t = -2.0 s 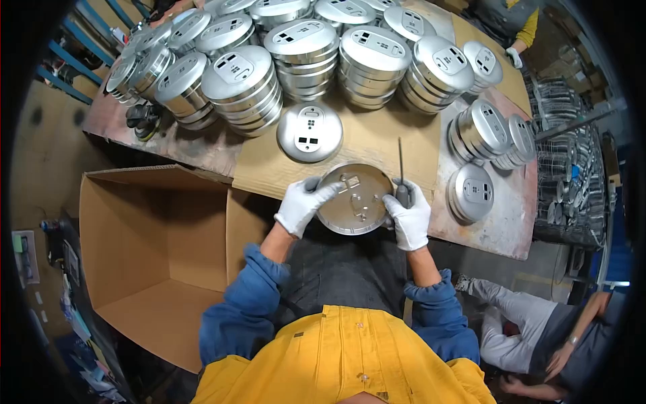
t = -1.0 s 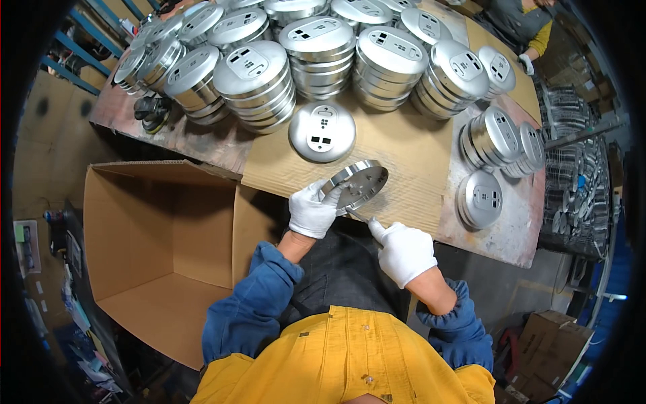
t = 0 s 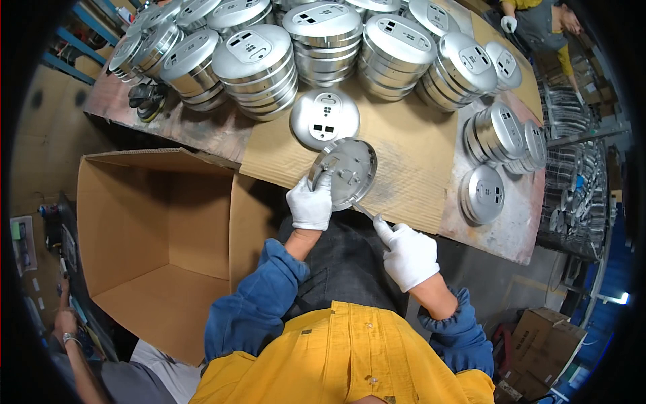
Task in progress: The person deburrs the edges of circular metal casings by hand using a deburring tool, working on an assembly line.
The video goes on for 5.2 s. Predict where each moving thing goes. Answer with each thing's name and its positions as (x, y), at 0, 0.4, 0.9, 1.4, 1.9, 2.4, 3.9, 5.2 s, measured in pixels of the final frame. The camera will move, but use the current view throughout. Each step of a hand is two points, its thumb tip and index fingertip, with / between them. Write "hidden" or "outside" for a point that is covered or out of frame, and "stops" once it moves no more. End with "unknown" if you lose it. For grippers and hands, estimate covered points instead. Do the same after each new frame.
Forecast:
round silver metal casing: (342, 175) (355, 178) (339, 173) (352, 178) stops
left hand: (329, 171)/(320, 177) (341, 179)/(330, 177) (325, 169)/(316, 176) (339, 175)/(332, 171) (341, 179)/(333, 174) (341, 175)/(332, 172) (342, 180)/(331, 177) (338, 179)/(328, 177)
right hand: (391, 243)/(379, 218) (388, 228)/(378, 209) (382, 240)/(375, 214) (388, 237)/(377, 218) (382, 226)/(375, 213) (387, 232)/(380, 218) (385, 222)/(386, 223) (386, 235)/(372, 214)

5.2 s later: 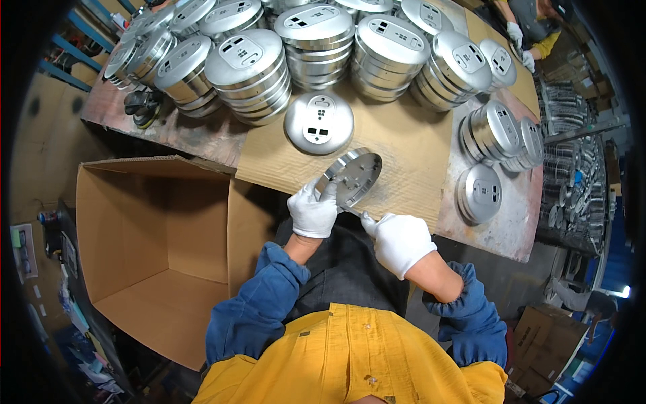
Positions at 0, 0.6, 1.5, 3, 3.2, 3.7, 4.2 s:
round silver metal casing: (349, 180) (333, 175) (346, 165) (344, 173) (345, 173) (339, 169) (327, 157)
deburring tool with gray handle: (364, 218) (376, 220) (398, 191) (368, 212) (366, 207) (358, 218) (423, 204)
left hand: (334, 182)/(324, 180) (318, 167)/(315, 170) (337, 161)/(331, 156) (332, 175)/(326, 171) (333, 176)/(328, 172) (328, 169)/(320, 177) (309, 156)/(304, 147)
right hand: (382, 237)/(368, 217) (369, 235)/(377, 209) (397, 206)/(397, 183) (384, 227)/(375, 212) (386, 220)/(379, 215) (369, 245)/(360, 219) (418, 212)/(420, 199)

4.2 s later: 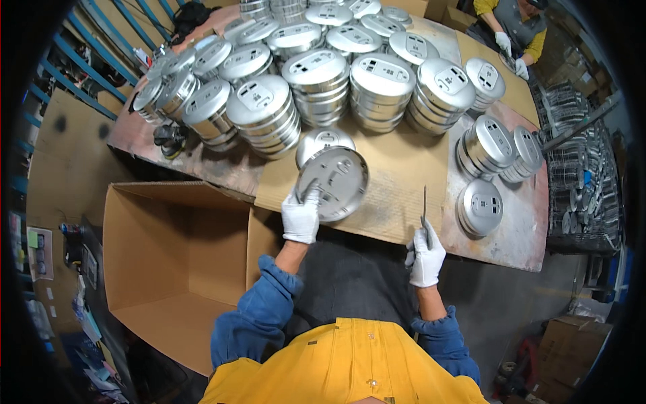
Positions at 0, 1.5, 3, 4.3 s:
round silver metal casing: (332, 184) (326, 151) stops
round silver metal casing: (481, 207) (481, 207) (396, 198) (378, 207)
deburring tool with gray handle: (424, 222) (498, 237) (403, 234) (394, 242)
left hand: (316, 184)/(312, 176) (366, 190)/(341, 146) (381, 189)/(386, 195) (364, 208)/(357, 204)
right hand: (419, 230)/(422, 218) (488, 230)/(488, 234) (406, 239)/(408, 223) (402, 255)/(399, 243)

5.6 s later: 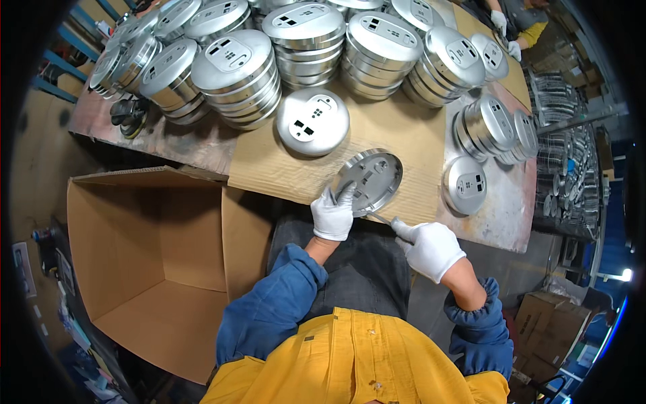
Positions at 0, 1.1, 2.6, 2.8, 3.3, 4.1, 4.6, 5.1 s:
round silver metal casing: (366, 183) (367, 182) (371, 174) (373, 172) (379, 173) stops
deburring tool with gray handle: (393, 225) (378, 230) (403, 212) (400, 211) (398, 201) (402, 198) (399, 198) (398, 206)
left hand: (353, 183)/(344, 179) (354, 185)/(344, 183) (359, 169)/(347, 158) (360, 167)/(351, 158) (370, 168)/(359, 158) (369, 169)/(363, 158) (369, 171)/(366, 162) (367, 168)/(358, 158)
right hand: (402, 239)/(397, 223) (386, 261)/(383, 228) (415, 230)/(408, 215) (414, 226)/(407, 213) (414, 213)/(412, 209) (422, 209)/(418, 208) (418, 210)/(415, 209) (412, 224)/(408, 215)

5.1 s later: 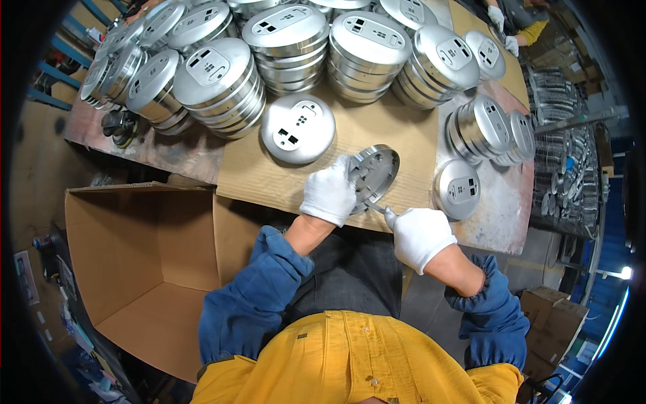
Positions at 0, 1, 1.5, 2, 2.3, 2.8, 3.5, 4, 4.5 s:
round silver metal casing: (368, 179) (369, 179) (361, 177) (363, 176) (377, 179) (378, 181) (365, 178) (351, 176) (362, 189)
deburring tool with gray handle: (387, 213) (390, 215) (385, 215) (405, 208) (396, 212) (393, 211) (387, 214) (407, 214) (409, 173)
left hand: (355, 174)/(346, 164) (355, 176)/(349, 163) (352, 170)/(341, 159) (355, 170)/(341, 159) (364, 178)/(358, 164) (365, 183)/(361, 172) (355, 173)/(346, 163) (340, 168)/(324, 160) (354, 176)/(349, 172)
right hand: (400, 231)/(397, 221) (411, 231)/(397, 213) (402, 236)/(391, 216) (418, 226)/(407, 208) (418, 228)/(402, 211) (413, 224)/(401, 212) (404, 235)/(392, 215) (393, 223)/(409, 199) (398, 183)/(407, 160)

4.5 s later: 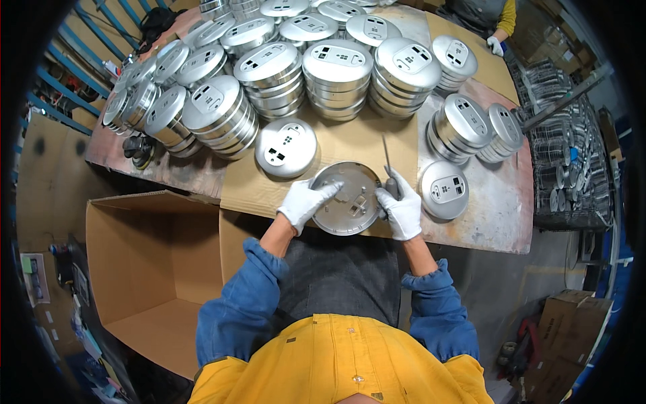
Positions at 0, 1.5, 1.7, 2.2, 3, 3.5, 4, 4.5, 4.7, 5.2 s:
deburring tool with gray handle: (391, 180) (373, 230) (368, 234) (375, 230) (370, 227) (370, 230) (371, 230) (365, 225) (363, 227) (372, 225)
left hand: (336, 185)/(334, 184) (346, 201)/(338, 195) (344, 198)/(336, 192) (344, 202)/(337, 194) (343, 200)/(336, 193) (331, 191)/(321, 185) (339, 204)/(332, 196) (342, 206)/(336, 195) (340, 202)/(333, 192) (324, 192)/(315, 191)
right hand: (380, 189)/(389, 168) (381, 243)/(381, 234) (380, 251)/(376, 233) (389, 246)/(381, 228) (384, 244)/(378, 230) (378, 250)/(373, 226) (389, 248)/(377, 230) (380, 239)/(377, 232) (381, 247)/(374, 234) (376, 247)/(378, 221)

